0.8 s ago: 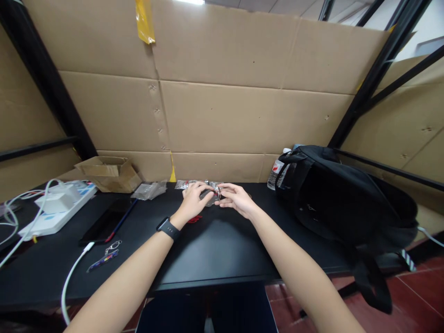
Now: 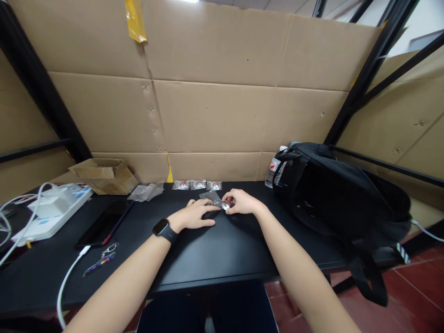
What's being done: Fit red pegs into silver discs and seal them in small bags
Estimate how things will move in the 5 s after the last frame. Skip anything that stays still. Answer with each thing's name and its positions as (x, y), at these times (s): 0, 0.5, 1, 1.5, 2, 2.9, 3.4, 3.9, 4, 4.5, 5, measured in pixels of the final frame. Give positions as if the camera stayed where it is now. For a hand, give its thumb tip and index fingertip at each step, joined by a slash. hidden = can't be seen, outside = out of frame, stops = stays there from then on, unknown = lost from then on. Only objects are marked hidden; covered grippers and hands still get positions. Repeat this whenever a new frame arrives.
small clear plastic bag: (210, 198) (211, 200) (211, 200) (212, 199) (215, 201) (213, 198) (213, 201) (213, 200) (215, 198) (227, 184) (227, 184)
pair of silver discs with red pegs: (227, 203) (225, 202) (219, 203) (215, 198) hidden hidden hidden hidden hidden hidden hidden
left hand: (215, 222)/(220, 211) (213, 227)/(221, 215) (212, 226)/(221, 215) (208, 220)/(216, 219) (208, 206)/(210, 200) (204, 199)/(206, 192) (211, 206)/(211, 203) (207, 202)/(208, 198) (206, 202)/(208, 195) (194, 201)/(195, 203) (193, 206)/(192, 208)
right hand: (228, 213)/(223, 202) (223, 214)/(222, 202) (220, 207)/(220, 199) (216, 199)/(217, 195) (225, 200)/(220, 196) (222, 197)/(221, 190) (219, 206)/(215, 200) (219, 204)/(216, 195) (223, 201)/(221, 192) (233, 189)/(232, 188) (242, 200)/(240, 192)

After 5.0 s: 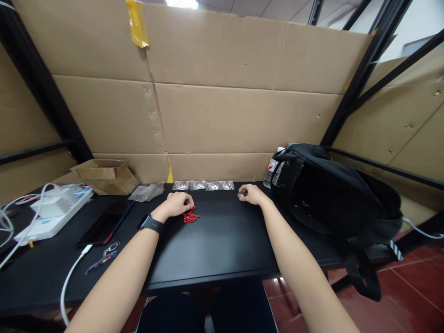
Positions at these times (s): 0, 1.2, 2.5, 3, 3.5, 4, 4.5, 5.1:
silver disc: (241, 195) (211, 194) (211, 195) (213, 197) (214, 199) (211, 201) (220, 212) (220, 212)
red peg: (192, 207) (207, 195) (208, 195) (211, 197) (210, 200) (214, 201) (220, 207) (220, 207)
left hand: (193, 206)/(192, 208) (208, 197)/(208, 196) (208, 195)/(209, 196) (211, 198)/(212, 199) (217, 207)/(213, 195) (213, 208)/(211, 200) (195, 208)/(195, 207) (200, 201)/(200, 201)
right hand: (241, 200)/(239, 192) (210, 205)/(211, 190) (211, 196)/(211, 201) (213, 199)/(215, 202) (214, 200)/(215, 203) (217, 202)/(221, 204) (228, 200)/(229, 201) (242, 201)/(239, 194)

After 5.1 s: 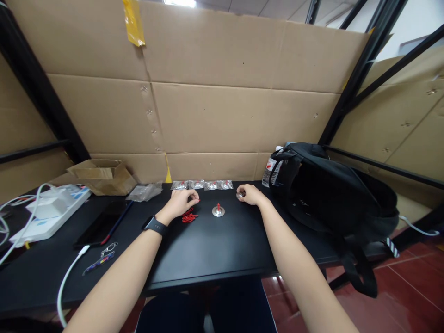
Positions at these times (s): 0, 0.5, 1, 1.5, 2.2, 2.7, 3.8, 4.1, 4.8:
silver disc: (240, 194) (230, 195) (240, 191) (242, 189) (207, 192) (209, 193) (212, 196) (206, 196) (207, 207)
red peg: (196, 198) (204, 198) (204, 198) (205, 199) (206, 193) (208, 193) (207, 197) (211, 196) (211, 202)
left hand: (199, 201)/(198, 200) (204, 197)/(204, 199) (205, 198)/(204, 199) (205, 198)/(205, 200) (207, 193)/(208, 194) (207, 192)/(207, 193) (211, 206)/(212, 189) (208, 206)/(207, 193) (153, 186)/(148, 185)
right hand: (241, 200)/(238, 193) (232, 200)/(229, 194) (241, 196)/(239, 190) (241, 195)/(240, 189) (207, 201)/(211, 192) (210, 193)/(210, 195) (212, 198)/(212, 200) (215, 198)/(215, 200) (214, 202)/(214, 202)

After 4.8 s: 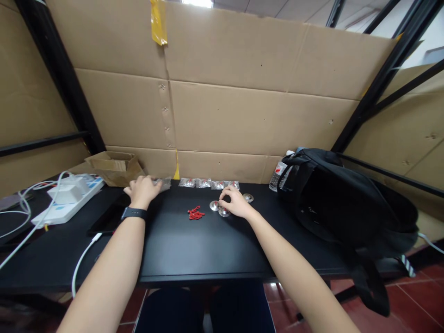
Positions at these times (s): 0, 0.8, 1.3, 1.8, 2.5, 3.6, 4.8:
silver disc: (224, 212) (224, 212) (225, 212) (226, 205) (220, 195) (234, 204) (230, 204)
small clear plastic bag: (158, 184) (219, 194) (221, 195) (221, 196) (215, 194) (220, 198) (218, 199)
left hand: (162, 182)/(157, 180) (213, 197)/(216, 195) (215, 202)/(218, 203) (216, 198)/(215, 199) (215, 191)/(214, 191) (218, 216)/(224, 211) (216, 218)/(225, 213)
right hand: (221, 202)/(221, 202) (226, 214)/(224, 206) (227, 211)/(225, 212) (228, 205)/(227, 206) (221, 195)/(219, 187) (233, 211)/(232, 202) (227, 213)/(230, 207)

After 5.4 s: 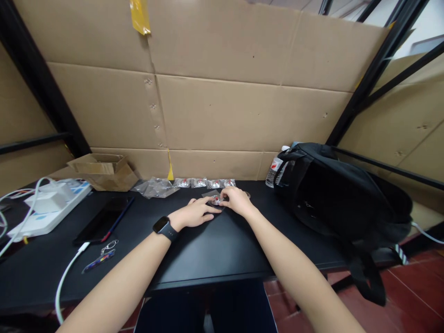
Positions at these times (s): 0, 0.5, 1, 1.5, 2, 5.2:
small clear plastic bag: (213, 199) (215, 200) (216, 199) (214, 195) (215, 202) (191, 190)
left hand: (212, 217)/(222, 213) (212, 216)/(219, 214) (210, 202)/(209, 203) (206, 198)/(205, 191) (213, 205)/(213, 201) unknown
right hand: (221, 204)/(222, 199) (218, 198)/(218, 193) (222, 204)/(220, 199) (223, 199)/(221, 189) (217, 209)/(216, 201) (225, 203)/(225, 198)

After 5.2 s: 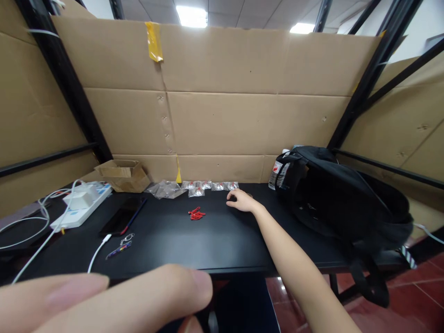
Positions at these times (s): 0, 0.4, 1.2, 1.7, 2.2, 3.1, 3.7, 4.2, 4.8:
silver disc: hidden hidden (246, 196) (226, 190) (214, 192) (214, 194) (216, 198) (224, 205) (224, 205)
red peg: hidden hidden (200, 206) (208, 194) (212, 193) (214, 194) (219, 198) (227, 202) (227, 202)
red peg: hidden hidden hidden hidden hidden hidden hidden (193, 211) (206, 200)
right hand: (228, 204)/(228, 200) (231, 201)/(231, 197) (246, 199)/(245, 194) (224, 197)/(223, 189) (214, 200)/(216, 188) (216, 195)/(216, 195) (221, 198)/(221, 199) (240, 201)/(238, 193) (247, 202)/(245, 195)

